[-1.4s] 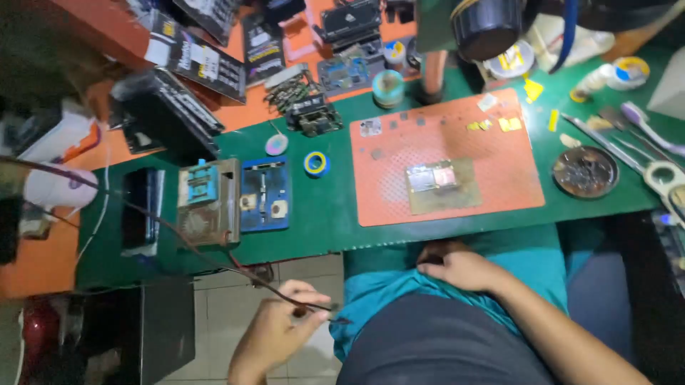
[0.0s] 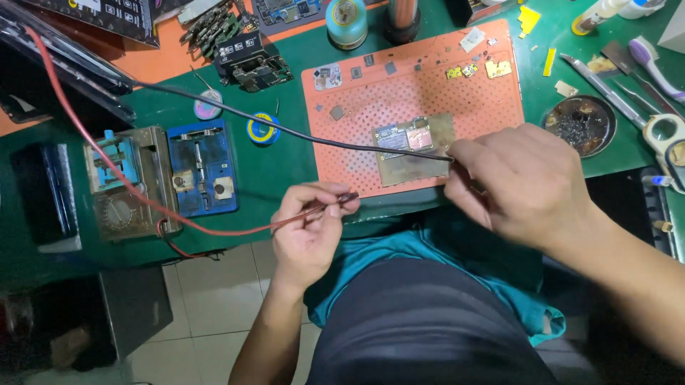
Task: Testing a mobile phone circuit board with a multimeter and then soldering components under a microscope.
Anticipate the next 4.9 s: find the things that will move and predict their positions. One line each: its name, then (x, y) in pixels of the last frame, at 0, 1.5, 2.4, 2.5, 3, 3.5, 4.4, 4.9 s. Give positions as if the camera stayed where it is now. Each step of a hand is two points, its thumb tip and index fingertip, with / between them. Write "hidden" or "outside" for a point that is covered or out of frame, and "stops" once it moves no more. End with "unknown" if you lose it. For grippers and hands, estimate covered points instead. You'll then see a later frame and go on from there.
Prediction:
red test lead with clip: (219, 233) (246, 217) (229, 213) (231, 213) (232, 215) (231, 216) (227, 158) (230, 158)
black test lead with probe: (273, 125) (261, 175) (254, 160) (255, 159) (260, 168) (259, 173) (260, 77) (262, 90)
small phone circuit board with metal shields: (404, 138) (404, 138) (413, 148) (413, 147) (415, 150) (412, 151) (413, 157) (413, 157)
left hand: (337, 207)/(332, 201) (397, 168)/(397, 168) (383, 171)/(382, 169) (384, 171)/(381, 169) (379, 167)/(382, 163) (377, 169)/(382, 164) (357, 169)/(323, 140) (354, 156)/(312, 132)
right hand: (451, 161)/(456, 154) (444, 136)/(432, 127) (413, 181)/(431, 133) (411, 180)/(432, 133) (416, 184)/(431, 138) (414, 192)/(432, 137) (413, 105)/(412, 100) (422, 116)/(420, 105)

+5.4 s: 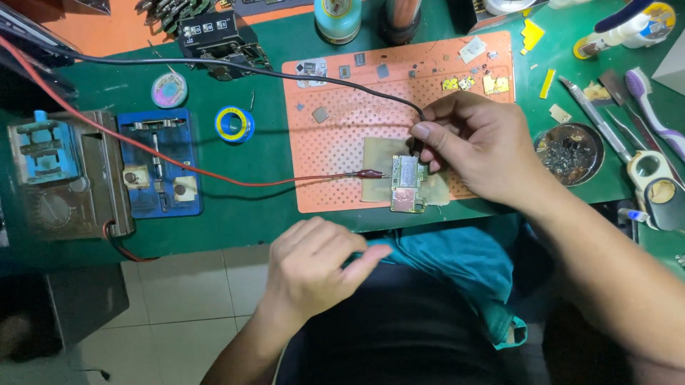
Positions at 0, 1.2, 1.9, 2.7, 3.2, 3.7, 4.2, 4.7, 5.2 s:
black test lead with probe: (246, 68) (242, 87) (244, 81) (244, 96) (243, 96) (244, 98) (243, 97) (239, 92) (244, 86)
left hand: (393, 246)/(360, 254) (397, 216)/(391, 210) (396, 215)/(387, 213) (395, 214)/(388, 214) (395, 214)/(388, 211) (394, 214)/(389, 211) (394, 214)/(389, 211) (396, 224)/(397, 218) (412, 243)/(405, 244)
right hand: (418, 130)/(421, 126) (410, 138)/(413, 127) (410, 139)/(416, 128) (407, 142)/(410, 129) (408, 143)/(411, 130) (409, 141)/(413, 132) (407, 141)/(413, 132) (416, 135)/(419, 132) (419, 148)/(421, 145)

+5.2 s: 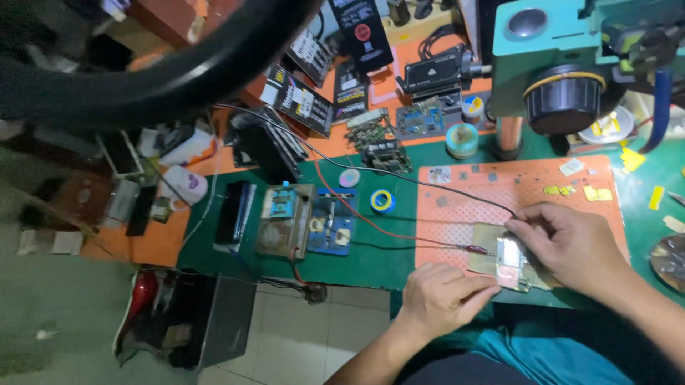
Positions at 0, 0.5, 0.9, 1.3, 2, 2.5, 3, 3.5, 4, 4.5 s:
left hand: (498, 285)/(491, 284) (500, 289)/(493, 285) (492, 280)/(486, 282) (491, 279)/(490, 269) (484, 247)/(483, 243) (482, 246)/(481, 245) (484, 243)/(482, 245) (482, 246)/(486, 242) (475, 241)/(481, 242) (488, 252)/(483, 241)

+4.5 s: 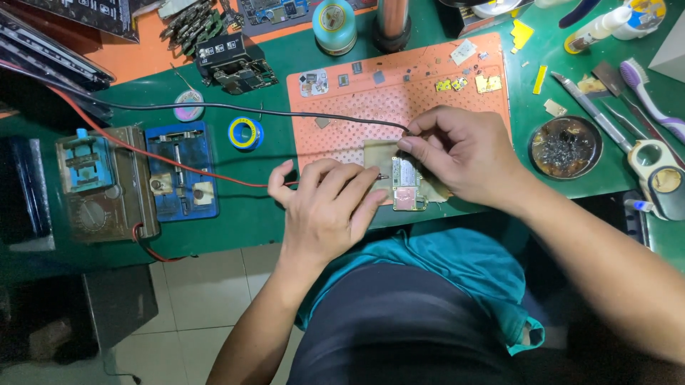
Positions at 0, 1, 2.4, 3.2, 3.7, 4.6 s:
red test lead with clip: (209, 174) (207, 171) (184, 177) (207, 180) (207, 174) (210, 173)
black test lead with probe: (246, 109) (244, 106) (257, 96) (251, 127) (244, 113) (246, 108)
left hand: (384, 189)/(377, 175) (403, 203)/(378, 173) (388, 203)/(377, 186) (374, 179)/(377, 171) stops
right hand: (409, 136)/(411, 134) (409, 135)/(411, 130) (415, 141)/(420, 131) (423, 141)/(414, 143) (411, 138)/(410, 134) (415, 136)/(412, 133)

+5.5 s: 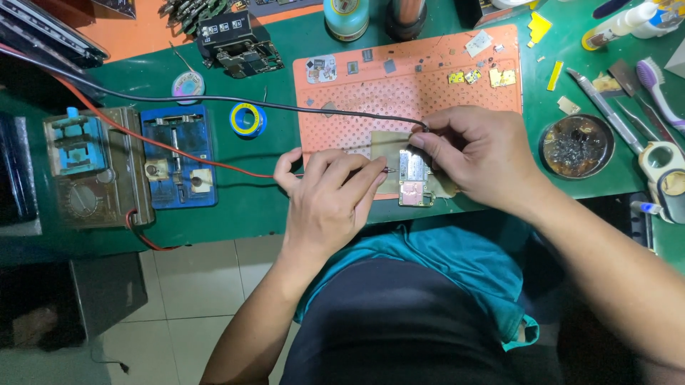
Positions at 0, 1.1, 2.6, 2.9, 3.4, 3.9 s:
black test lead with probe: (252, 102) (255, 85) (173, 239) (125, 238) stops
round metal tin of rosin flux: (576, 147) (576, 147) (576, 147) (576, 147) (579, 146) (537, 224)
left hand: (378, 171)/(386, 165) (381, 172)/(385, 165) (280, 254)/(286, 259) (279, 265)/(267, 257) (344, 276)/(345, 259) (394, 207)/(381, 130)
right hand: (428, 130)/(424, 125) (426, 128)/(424, 124) (492, 279)/(523, 275) (650, 209)/(670, 202) (553, 183)/(602, 116) (521, 273)/(559, 191)

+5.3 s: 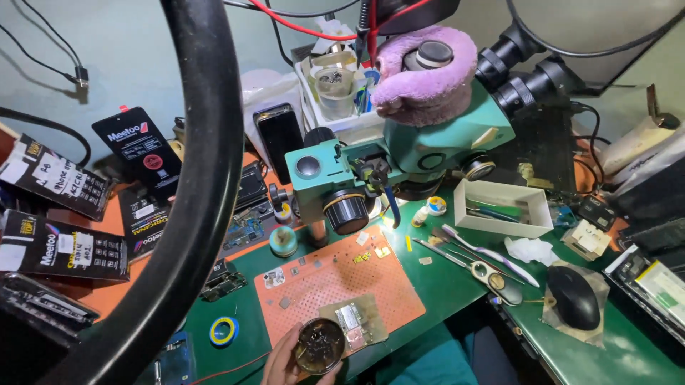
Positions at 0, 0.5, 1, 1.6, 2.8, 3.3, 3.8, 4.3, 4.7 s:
round metal tin of rosin flux: (319, 345) (321, 341) (334, 334) (323, 338) (329, 335) (327, 335) (320, 331) stops
soldering iron with green and black handle: hidden hidden hidden (395, 346) (374, 348) (372, 349) (386, 340) (381, 346) (378, 350)
left hand: (343, 363)/(301, 329) (343, 355)/(302, 325) (350, 355)/(307, 320) (348, 353)/(297, 328) (347, 356)/(290, 321) (347, 357)/(297, 325) (340, 349)/(292, 324) stops

